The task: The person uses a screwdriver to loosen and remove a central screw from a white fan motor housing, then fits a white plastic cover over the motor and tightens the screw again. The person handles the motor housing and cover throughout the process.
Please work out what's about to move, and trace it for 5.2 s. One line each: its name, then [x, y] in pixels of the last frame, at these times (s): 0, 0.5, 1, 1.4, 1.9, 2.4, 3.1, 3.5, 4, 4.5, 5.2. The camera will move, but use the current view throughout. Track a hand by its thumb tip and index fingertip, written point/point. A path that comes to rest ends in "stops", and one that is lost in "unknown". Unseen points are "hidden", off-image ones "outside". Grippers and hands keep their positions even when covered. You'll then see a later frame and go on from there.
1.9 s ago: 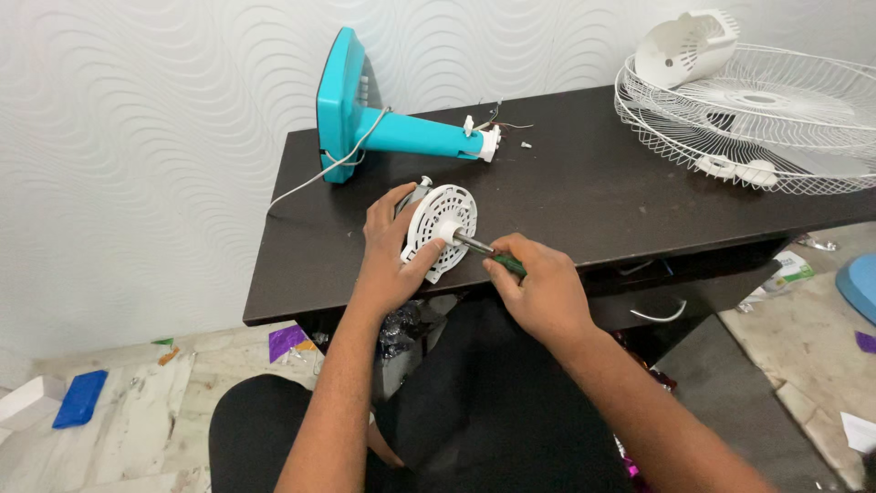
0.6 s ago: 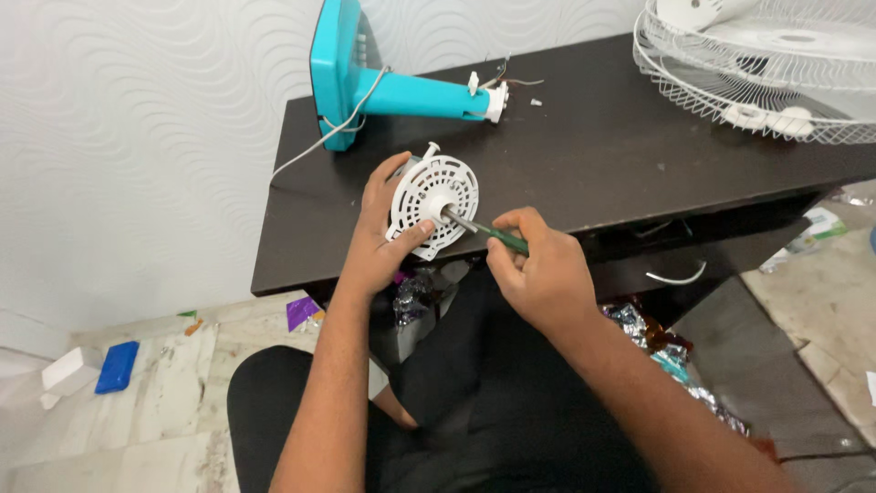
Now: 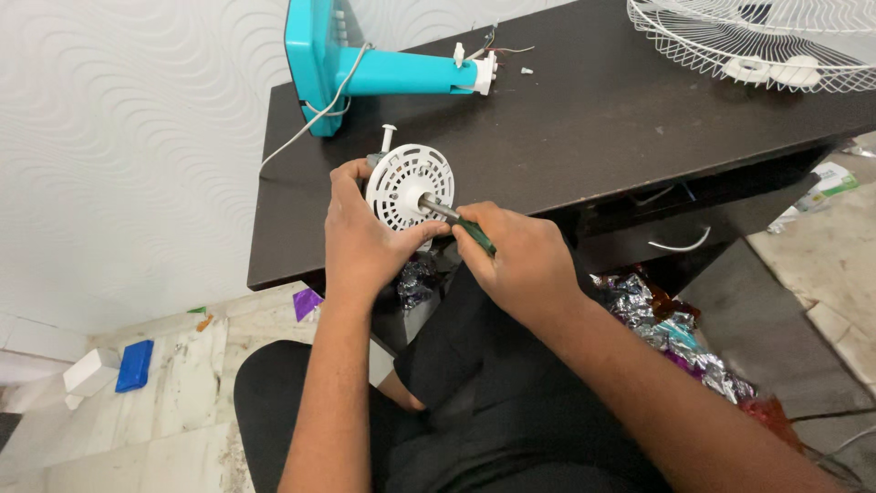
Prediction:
fan motor with white vented front plate: [408, 186] [401, 198] [404, 200] [399, 204] stops
left hand: [443, 227]/[369, 170] [427, 235]/[352, 157] [429, 239]/[345, 159] [423, 238]/[358, 161] [419, 243]/[360, 157] [418, 241]/[359, 161] stops
right hand: [457, 231]/[465, 211] [454, 235]/[468, 220] [462, 238]/[473, 220] [464, 235]/[474, 217] [460, 237]/[469, 231] [465, 238]/[479, 226] [459, 239]/[469, 229] [463, 225]/[476, 226] [453, 236]/[472, 233] [464, 241]/[472, 228] [460, 238]/[470, 216]

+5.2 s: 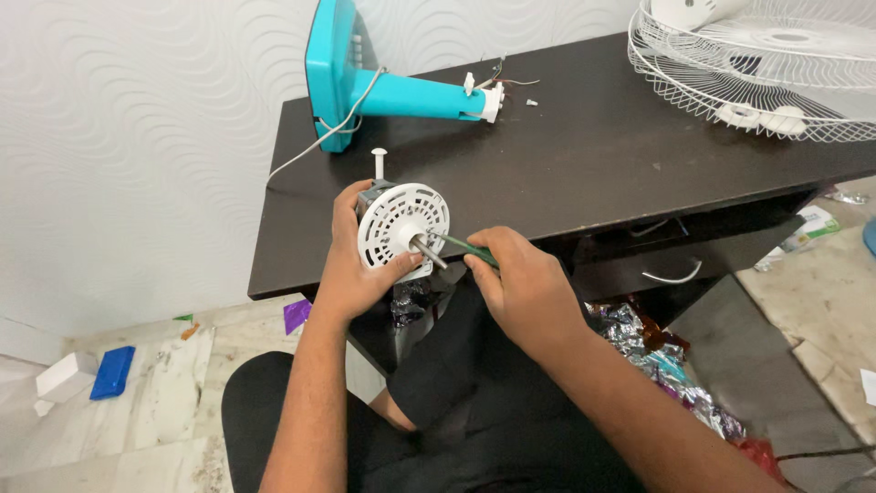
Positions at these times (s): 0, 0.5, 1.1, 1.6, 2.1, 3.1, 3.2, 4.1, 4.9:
right hand: [466, 258]/[476, 237] [462, 257]/[475, 249] [462, 264]/[472, 245] [459, 269]/[469, 255] [456, 264]/[459, 248] [463, 264]/[475, 255] [460, 258]/[472, 254] [451, 256]/[461, 246] [457, 258]/[468, 243]

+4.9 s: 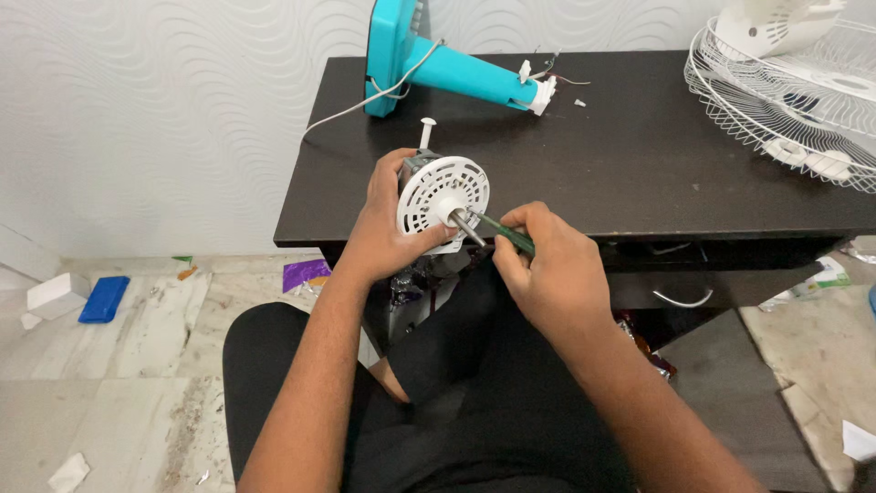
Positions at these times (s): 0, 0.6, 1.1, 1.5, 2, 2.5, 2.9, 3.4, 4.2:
green screwdriver: [505, 231] [505, 237] [502, 232] [503, 230] [510, 235] [497, 227] [528, 219] [505, 228] [601, 186]
left hand: [449, 234]/[412, 154] [451, 234]/[414, 154] [451, 231]/[411, 152] [449, 235]/[411, 153] [448, 233]/[409, 151] [449, 235]/[409, 154] [448, 237]/[410, 153] [444, 238]/[403, 146] [392, 203]/[394, 156]
right hand: [499, 238]/[511, 225] [499, 237]/[515, 237] [493, 234]/[505, 222] [494, 234]/[497, 224] [506, 226]/[504, 228] [486, 230]/[489, 209] [513, 221]/[516, 200] [503, 233]/[499, 203] [741, 144]/[745, 146]

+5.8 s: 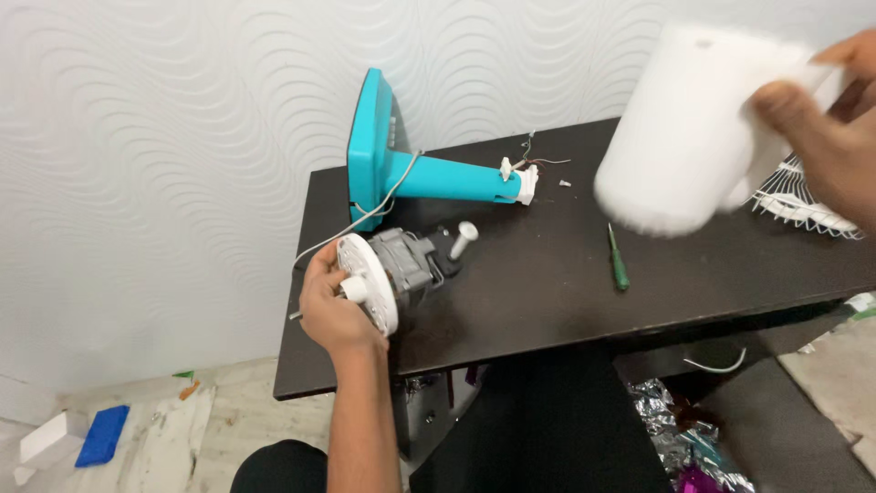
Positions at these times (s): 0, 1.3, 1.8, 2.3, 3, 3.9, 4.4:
fan motor with white vented front plate: [390, 271] [367, 256] [374, 257] [389, 265] [365, 273] [376, 277] [428, 258]
white plastic motor cover: [701, 130] [474, 224] [544, 200] [475, 249] [431, 273] [446, 276] [490, 263]
left hand: [339, 271]/[346, 236] [313, 259]/[329, 236] [319, 257]/[338, 232] [343, 247]/[368, 233] [349, 259]/[372, 230] [363, 261]/[387, 230] [424, 253]/[409, 221]
right hand: [739, 122]/[773, 133] [457, 300]/[458, 226] [592, 237]/[636, 156] [551, 258]/[557, 156] [450, 290]/[479, 194] [478, 278]/[491, 207] [555, 231]/[513, 225]

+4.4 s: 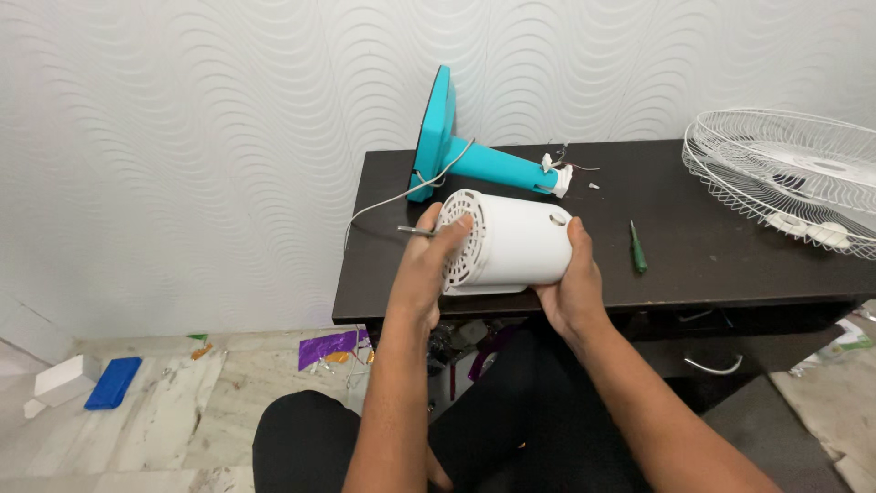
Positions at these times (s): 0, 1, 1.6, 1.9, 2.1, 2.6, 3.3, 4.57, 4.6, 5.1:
fan motor with white vented front plate: [461, 238] [516, 212] [509, 208] [511, 209] [514, 204] [499, 217] [497, 223] [463, 273] [463, 274] [469, 289]
white plastic motor cover: [517, 244] [507, 272] [512, 261] [510, 261] [509, 261] [487, 276] [497, 284] [489, 304] [490, 305] [502, 309]
left hand: [466, 226]/[446, 206] [522, 251]/[487, 206] [509, 256]/[481, 216] [497, 253]/[488, 222] [484, 254]/[488, 223] [472, 252]/[471, 206] [479, 270]/[464, 230] [466, 227]/[461, 207] [461, 228]/[461, 208] [457, 242]/[476, 219]
right hand: [576, 219]/[535, 217] [530, 260]/[521, 230] [479, 259]/[544, 189] [486, 255]/[540, 204] [483, 248]/[530, 204] [515, 250]/[522, 215] [510, 271]/[519, 214] [448, 340]/[489, 211] [449, 341]/[489, 211] [459, 337]/[492, 215]

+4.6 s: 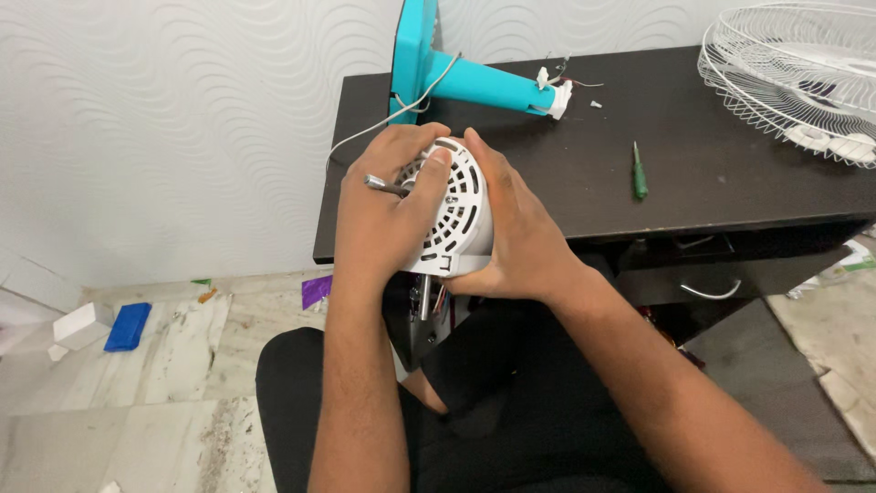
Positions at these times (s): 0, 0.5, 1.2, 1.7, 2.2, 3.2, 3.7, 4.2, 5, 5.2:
fan motor with white vented front plate: [449, 208] [456, 224] [509, 209] [497, 184] [483, 167] [480, 131] [481, 148] [493, 137] [505, 159] [503, 169]
white plastic motor cover: [480, 241] [493, 245] [480, 251] [472, 255] [473, 236] [499, 201] [488, 211] [483, 201] [486, 229] [487, 237]
left hand: [443, 154]/[443, 131] [438, 171]/[460, 142] [497, 157]/[500, 141] [495, 134]/[492, 126] [491, 138]/[473, 114] [542, 209]/[446, 116] [518, 217]/[450, 153] [529, 204]/[458, 153] [454, 178]/[458, 126] [459, 195]/[464, 133]
right hand: [439, 282]/[476, 133] [449, 277]/[479, 137] [497, 266]/[509, 136] [494, 214]/[511, 139] [504, 174]/[488, 126] [455, 180]/[492, 117] [479, 200]/[468, 115] [493, 154]/[544, 96] [508, 188]/[598, 136] [519, 199]/[584, 131]

